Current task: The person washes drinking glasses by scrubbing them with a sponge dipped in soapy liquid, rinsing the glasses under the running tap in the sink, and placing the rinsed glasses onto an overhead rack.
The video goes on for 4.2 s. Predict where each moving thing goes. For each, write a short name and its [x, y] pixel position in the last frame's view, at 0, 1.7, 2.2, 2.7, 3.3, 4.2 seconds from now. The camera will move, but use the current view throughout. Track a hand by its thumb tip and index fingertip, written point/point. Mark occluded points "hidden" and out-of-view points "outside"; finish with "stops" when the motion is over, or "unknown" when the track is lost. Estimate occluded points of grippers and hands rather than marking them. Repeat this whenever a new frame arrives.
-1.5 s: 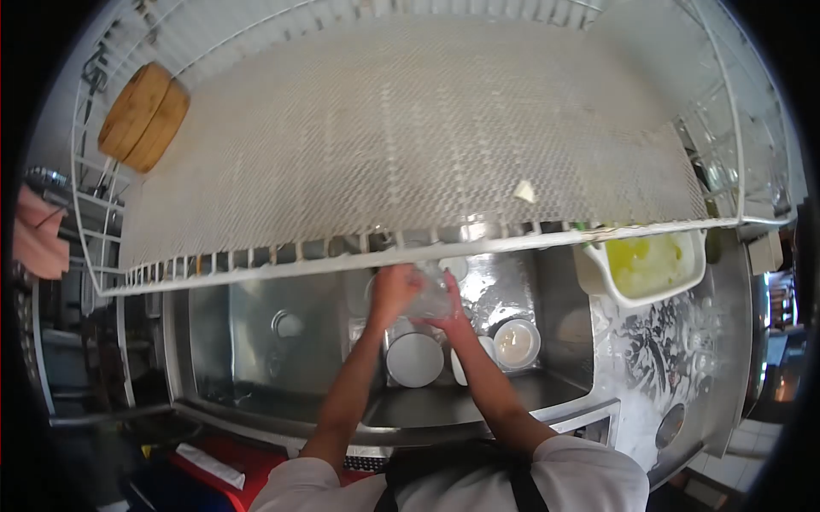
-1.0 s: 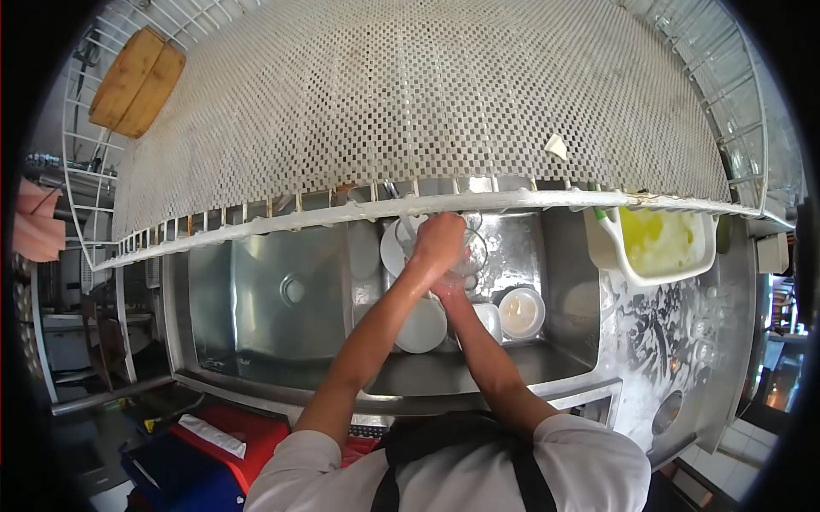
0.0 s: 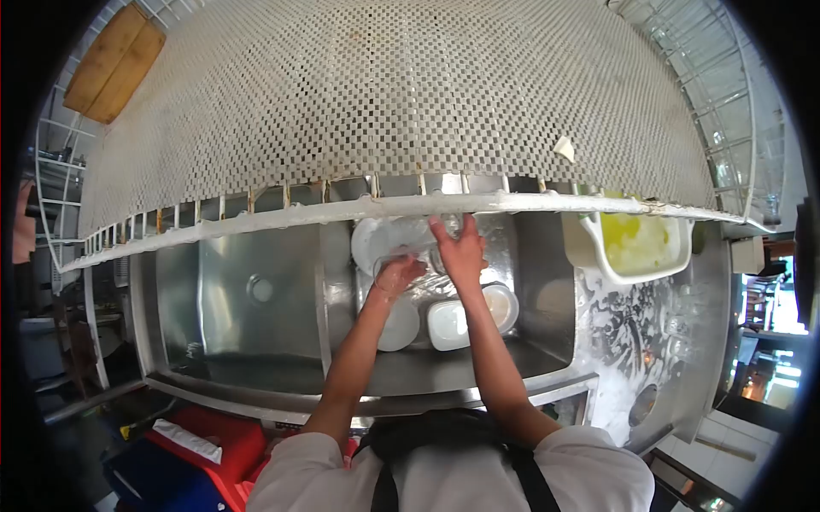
bunch of clear drinking glasses: [416, 243] [259, 299] [265, 310] [263, 293] [539, 349] hidden
left hand: [410, 254]/[415, 252] [255, 321]/[254, 308] [280, 310]/[268, 305] [288, 322]/[278, 306] [511, 359]/[512, 345] unknown
right hand: [433, 224]/[464, 214] [454, 314]/[454, 314] [479, 317]/[478, 316] [435, 321]/[421, 321] [550, 359]/[538, 350] [693, 373]/[695, 366]

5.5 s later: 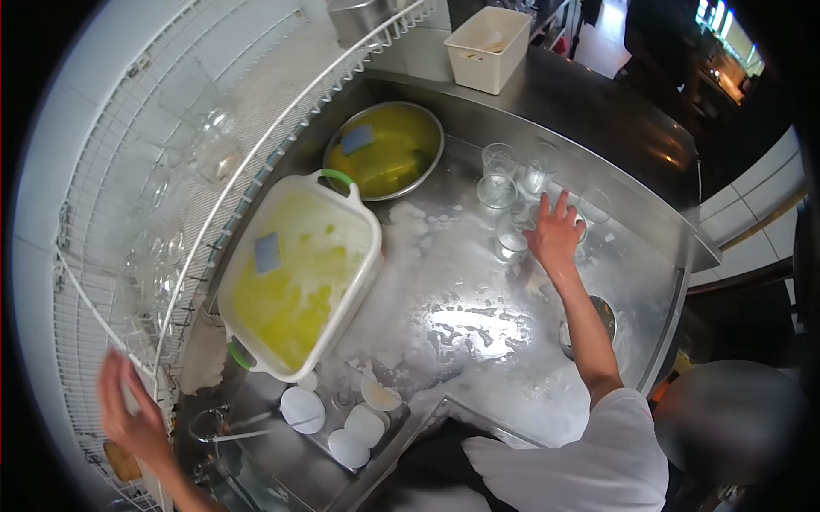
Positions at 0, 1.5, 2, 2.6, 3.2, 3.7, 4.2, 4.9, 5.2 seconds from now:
bunch of four clear drinking glasses: [512, 205] [514, 201] [513, 190] [509, 193] [489, 229] [473, 308] [491, 307] [487, 304] [488, 326]
left hand: [121, 365]/[115, 352] [357, 447]/[357, 444] [358, 443]/[357, 442] [367, 445]/[366, 444] [363, 441]/[364, 439] [398, 326]/[403, 319] [458, 280]/[471, 257] [445, 286]/[450, 267] [425, 325]/[429, 315]
right hand: [531, 233]/[543, 196] [511, 218]/[495, 204] [513, 203]/[493, 190] [502, 202]/[493, 189] [490, 244]/[475, 234] [473, 316]/[461, 307] [484, 321]/[472, 315] [477, 323]/[461, 312] [481, 359]/[463, 350]

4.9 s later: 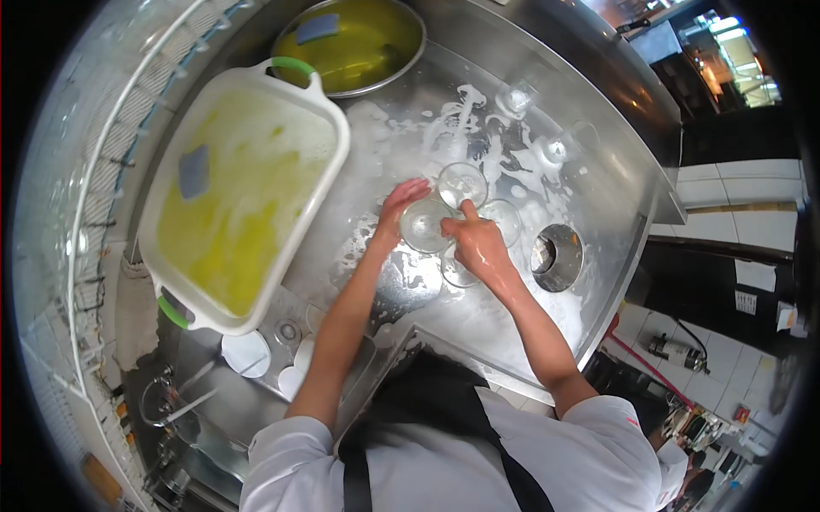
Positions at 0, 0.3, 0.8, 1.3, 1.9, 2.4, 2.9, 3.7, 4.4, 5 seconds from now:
bunch of four clear drinking glasses: [459, 223] [454, 256] [325, 387] [227, 408] [219, 405] [218, 406] [213, 410] stops
left hand: [419, 200]/[422, 179] [396, 246]/[398, 234] [298, 357]/[323, 350] [219, 416]/[218, 402] [221, 405]/[218, 394] [219, 416]/[214, 398] [218, 413]/[211, 396] [196, 426]/[200, 415] [206, 412]/[202, 395] [206, 415]/[202, 399]
right hand: [466, 246]/[449, 233] [470, 288]/[452, 278] [338, 404]/[330, 405] [232, 404]/[224, 400] [219, 413]/[214, 417] [213, 402]/[211, 399] [210, 418]/[206, 420] [218, 388]/[213, 386] [212, 415]/[205, 416] [202, 400]/[198, 397]

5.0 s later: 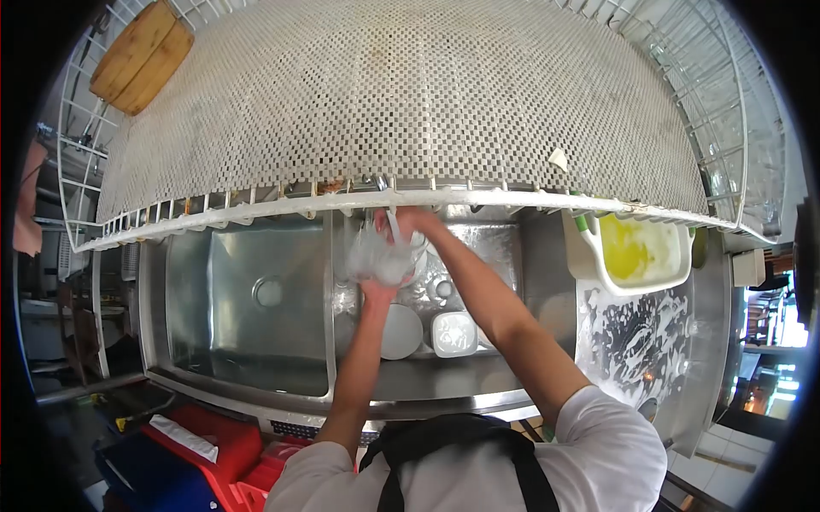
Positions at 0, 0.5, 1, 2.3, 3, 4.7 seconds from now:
bunch of four clear drinking glasses: [382, 253] [414, 294] [268, 308] [267, 304] [272, 305] hidden
left hand: [366, 255]/[386, 241] [349, 322]/[357, 308] [290, 404]/[281, 396] stops
right hand: [384, 241]/[378, 234] [436, 291]/[425, 271] [290, 317]/[290, 297] [266, 320]/[261, 312] [283, 314]/[275, 304] unknown

